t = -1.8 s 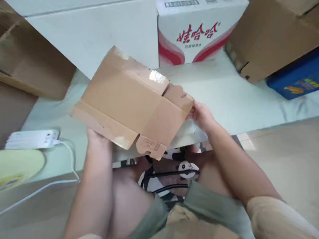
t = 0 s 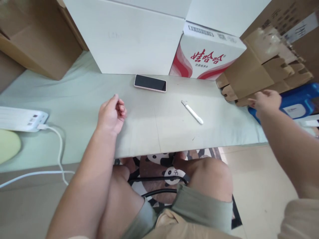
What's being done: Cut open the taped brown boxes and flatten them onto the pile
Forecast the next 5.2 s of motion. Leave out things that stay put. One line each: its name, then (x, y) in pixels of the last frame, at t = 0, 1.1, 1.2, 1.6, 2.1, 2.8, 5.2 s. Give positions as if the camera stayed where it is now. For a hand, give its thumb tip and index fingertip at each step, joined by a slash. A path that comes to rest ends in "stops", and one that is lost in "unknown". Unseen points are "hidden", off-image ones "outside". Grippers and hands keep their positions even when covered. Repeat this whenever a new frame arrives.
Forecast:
taped brown cardboard box: (40, 39) (40, 39) (40, 39) (54, 36) (81, 63) (149, 106) (134, 94)
left hand: (118, 91)/(119, 103) (76, 98)/(62, 93) (70, 98)/(57, 94) (43, 95)/(38, 98) (3, 82)/(10, 77) (18, 72)/(61, 71) unknown
right hand: (255, 97)/(261, 92) (16, 51)/outside outside (55, 55)/(40, 55) (141, 107)/(135, 108) (169, 122)/(165, 130) (180, 126)/(176, 104)

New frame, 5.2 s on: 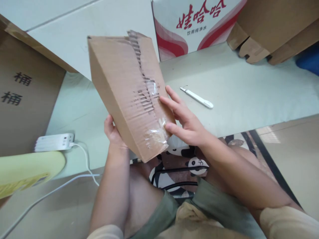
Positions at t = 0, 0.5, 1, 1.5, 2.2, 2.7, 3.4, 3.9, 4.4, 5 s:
taped brown cardboard box: (131, 96) (118, 89) (108, 84) (112, 84) (112, 87) (115, 92) (109, 88) (93, 83) (148, 103) (149, 111)
white utility knife: (197, 98) (191, 99) (164, 109) (167, 108) (166, 117) (168, 118) (168, 116) (181, 102) (178, 112) (178, 112)
right hand: (163, 125)/(155, 100) (193, 104)/(190, 98) (173, 113)/(163, 110) (176, 111)/(166, 109) (175, 119)/(164, 118) (176, 121)/(165, 119) (173, 119)/(162, 116) (182, 110)/(175, 102) (171, 118)/(167, 105) (170, 119)/(166, 106)

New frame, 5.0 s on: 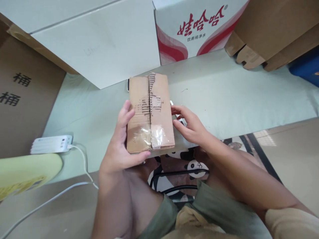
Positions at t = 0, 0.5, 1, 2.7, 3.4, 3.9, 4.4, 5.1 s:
taped brown cardboard box: (151, 114) (129, 101) (149, 100) (134, 111) (139, 94) (197, 63) (258, 30) (258, 30)
left hand: (151, 157)/(135, 112) (88, 117)/(106, 112) (123, 114)/(119, 111) (82, 116)/(108, 110) (90, 108)/(99, 113) (93, 106)/(104, 125) (84, 108)/(93, 130) (48, 121)/(59, 143)
right hand: (171, 122)/(167, 109) (170, 125)/(169, 127) (169, 128)/(167, 108) (186, 105)/(184, 107) (188, 114)/(189, 116) unknown

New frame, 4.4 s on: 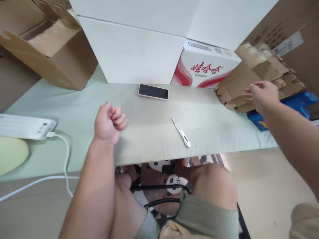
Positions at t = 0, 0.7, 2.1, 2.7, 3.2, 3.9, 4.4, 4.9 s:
taped brown cardboard box: (52, 50) (52, 50) (147, 126) (150, 122) (153, 127) (144, 92) (138, 91) (133, 89)
white utility knife: (181, 133) (181, 133) (181, 133) (181, 133) (181, 133) (180, 129) (180, 126) (187, 115)
left hand: (111, 97)/(109, 120) (62, 98)/(65, 125) unknown
right hand: (248, 86)/(248, 83) (71, 85)/(62, 80) (195, 139)/(186, 123) (186, 129)/(201, 108) (191, 131)/(185, 119) (184, 139)/(179, 113) (180, 128)/(180, 125) (189, 123)/(185, 124)

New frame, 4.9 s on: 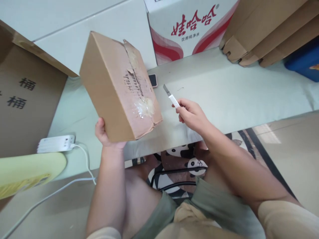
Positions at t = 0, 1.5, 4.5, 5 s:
white utility knife: (173, 100) (217, 116) (189, 137) (189, 145)
right hand: (177, 109)/(174, 110) (217, 127)/(212, 124) (199, 143)/(181, 135) (195, 147)/(177, 142)

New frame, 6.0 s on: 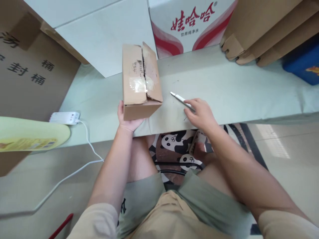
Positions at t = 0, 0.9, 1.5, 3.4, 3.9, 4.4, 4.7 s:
taped brown cardboard box: (142, 81) (156, 88) (147, 98) (140, 120) (146, 106) (159, 71) (169, 65)
left hand: (123, 97)/(138, 95) (141, 109)/(132, 101) unknown
right hand: (185, 109)/(181, 102) (175, 118)/(169, 112) (172, 122)/(167, 105) (184, 109)/(177, 109) (185, 103)/(183, 103) (195, 102)/(196, 100) (189, 98)/(197, 97)

